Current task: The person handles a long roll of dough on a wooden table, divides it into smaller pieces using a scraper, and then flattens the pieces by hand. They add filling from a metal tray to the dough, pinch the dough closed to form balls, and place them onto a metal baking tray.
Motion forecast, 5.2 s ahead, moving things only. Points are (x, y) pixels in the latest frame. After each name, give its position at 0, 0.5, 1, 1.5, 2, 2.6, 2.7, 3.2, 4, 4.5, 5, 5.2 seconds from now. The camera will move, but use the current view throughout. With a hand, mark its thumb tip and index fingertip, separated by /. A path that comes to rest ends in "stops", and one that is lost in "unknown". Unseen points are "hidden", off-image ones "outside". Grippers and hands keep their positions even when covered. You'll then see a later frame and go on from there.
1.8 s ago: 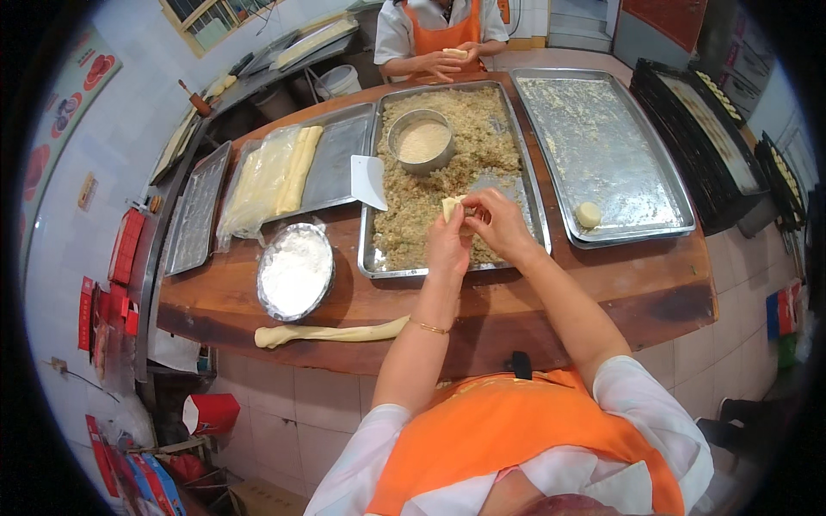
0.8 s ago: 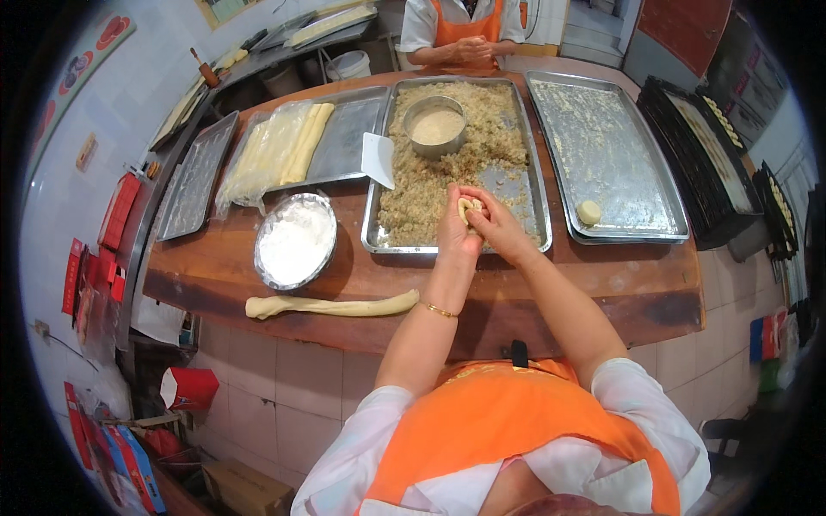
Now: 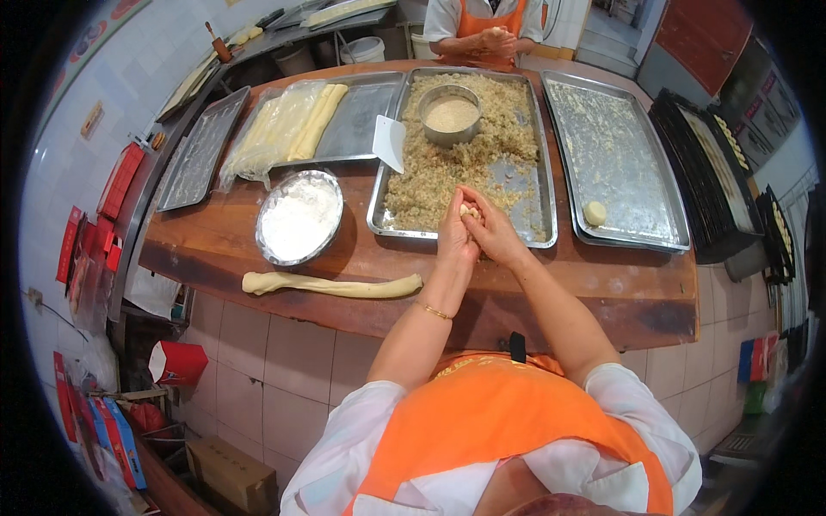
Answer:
filled dough ball: (470, 213) (470, 220) (470, 227) (496, 227) (505, 231) (507, 235) (508, 234) (506, 235) (501, 242) stops
left hand: (452, 192)/(464, 197) (457, 196)/(467, 200) (459, 202)/(468, 202) (471, 212)/(492, 209) (486, 217)/(506, 215) (494, 222)/(511, 219) (495, 222)/(512, 220) (492, 221)/(514, 222) (486, 223)/(505, 225) (487, 228)/(514, 228) (490, 230)/(510, 229) (488, 225)/(508, 221)
right hand: (464, 216)/(462, 188) (466, 223)/(460, 194) (466, 235)/(456, 202) (474, 224)/(471, 205) (492, 214)/(476, 217) (506, 212)/(474, 214) (506, 212)/(476, 215) (515, 207)/(481, 219) (497, 217)/(497, 216) (513, 213)/(481, 223) (501, 212)/(493, 223) (503, 222)/(512, 222)

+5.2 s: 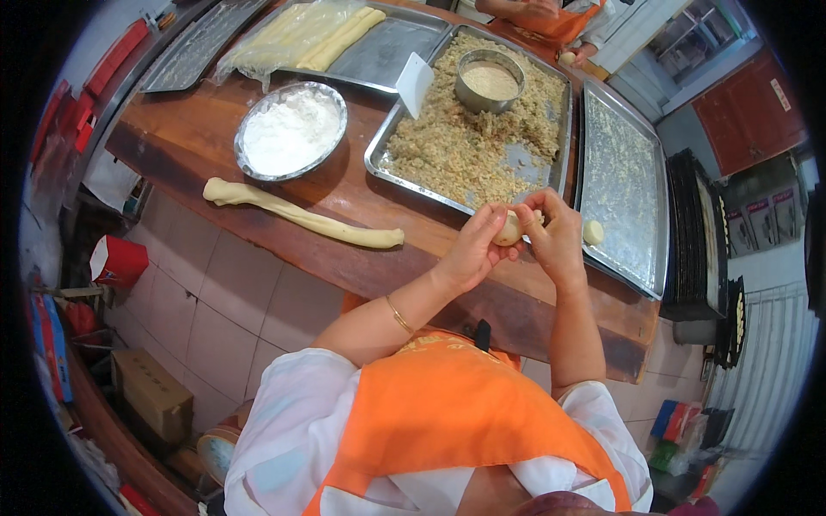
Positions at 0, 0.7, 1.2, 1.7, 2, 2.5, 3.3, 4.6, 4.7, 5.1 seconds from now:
filled dough ball: (507, 228) (493, 222) (492, 221) (490, 236) (477, 262) (436, 274) hidden (504, 260) (554, 252) (609, 248)
tiny dough scrap: (538, 217) (525, 218) hidden hidden hidden hidden (504, 259) stops
left hand: (498, 205)/(518, 208) (478, 196)/(499, 200) (474, 199)/(501, 210) (488, 214)/(502, 228) (483, 262)/(491, 247) (443, 290)/(448, 256) (458, 257)/(466, 223) (462, 231)/(487, 236) (463, 232)/(484, 235) (431, 228)/(449, 236)
right hand: (515, 208)/(523, 211) (521, 220)/(522, 214) (513, 226)/(514, 217) (509, 237)/(509, 228) (491, 258)/(492, 251) (490, 268)/(488, 256) (524, 293)/(526, 279) (501, 272)/(524, 238) (544, 263)/(571, 236) (604, 255)/(614, 237)

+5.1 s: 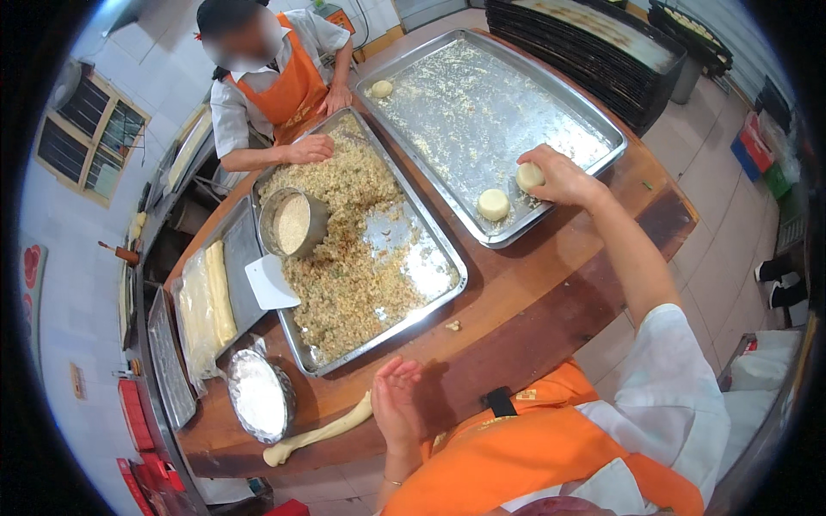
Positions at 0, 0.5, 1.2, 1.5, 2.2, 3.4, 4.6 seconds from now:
filled dough ball: (530, 177) (510, 183) (521, 185) stops
long dough roll: (323, 431) (323, 431) (311, 439) (309, 437) (290, 468) (318, 432) (307, 440)
left hand: (374, 377)/(397, 360) (376, 380)/(388, 365) (370, 420)/(343, 405) (371, 405)/(360, 396) (288, 446)/(219, 437) (368, 421)/(363, 414) (378, 407)/(363, 395)
right hand: (534, 190)/(522, 164) (503, 178)/(494, 165) (375, 400)/(359, 394) (374, 412)/(357, 399) (357, 371)/(271, 252) (367, 425)/(365, 412) (422, 389)/(394, 382)

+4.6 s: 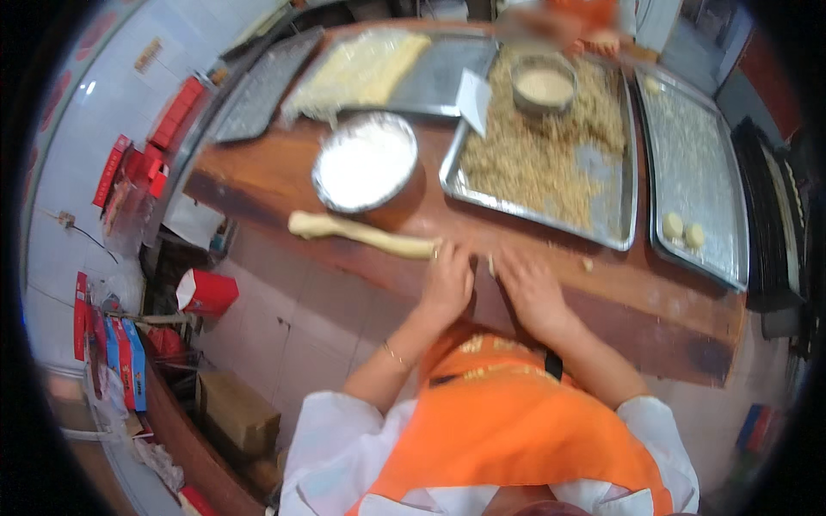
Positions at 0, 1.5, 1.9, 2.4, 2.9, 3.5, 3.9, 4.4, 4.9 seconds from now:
long dough roll: (368, 235) (376, 236) (376, 236) (363, 231) (360, 242) (357, 240) (332, 236) (328, 228) (368, 233)
tiny dough scrap: (587, 264) (553, 241) hidden hidden hidden hidden hidden hidden hidden
small dough piece: (493, 264) hidden (504, 292) (503, 286) (501, 279) stops
left hand: (466, 266)/(470, 245) (535, 253)/(547, 231) (546, 267)/(554, 235) (312, 236)/(310, 208) (319, 241)/(318, 220) (380, 249)/(368, 201) (313, 203)/(306, 198) (236, 185)/(247, 197) (286, 191)/(284, 195)
right hand: (519, 287)/(507, 260) (571, 260)/(564, 243) (577, 267)/(570, 253) (438, 251)/(426, 235) (434, 265)/(414, 235) (356, 267)/(347, 242) (352, 266)/(353, 249) (390, 261)/(396, 248) (454, 254)/(457, 239)

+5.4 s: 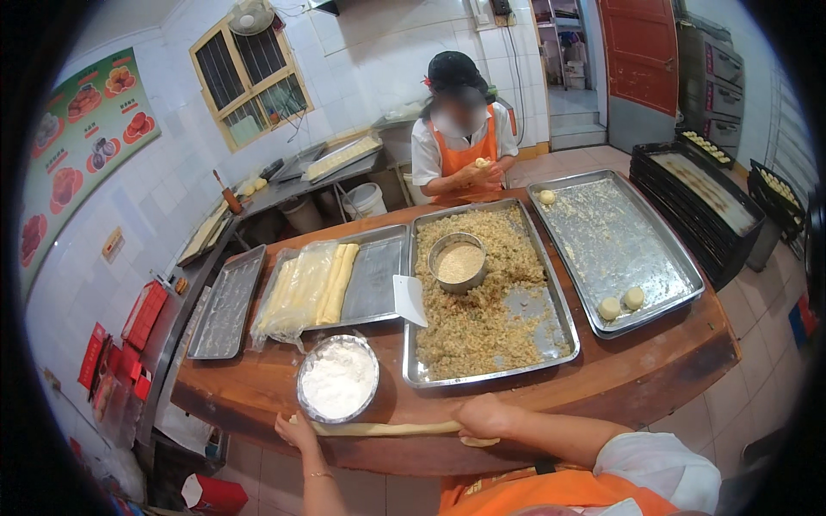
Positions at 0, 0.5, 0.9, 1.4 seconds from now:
left hand: (297, 414)/(282, 414) (467, 431)/(455, 402) (471, 431)/(472, 421) (474, 423)/(477, 404)
right hand: (460, 434)/(465, 422) (458, 428)/(453, 419) (473, 429)/(466, 413) (484, 419)/(484, 405)

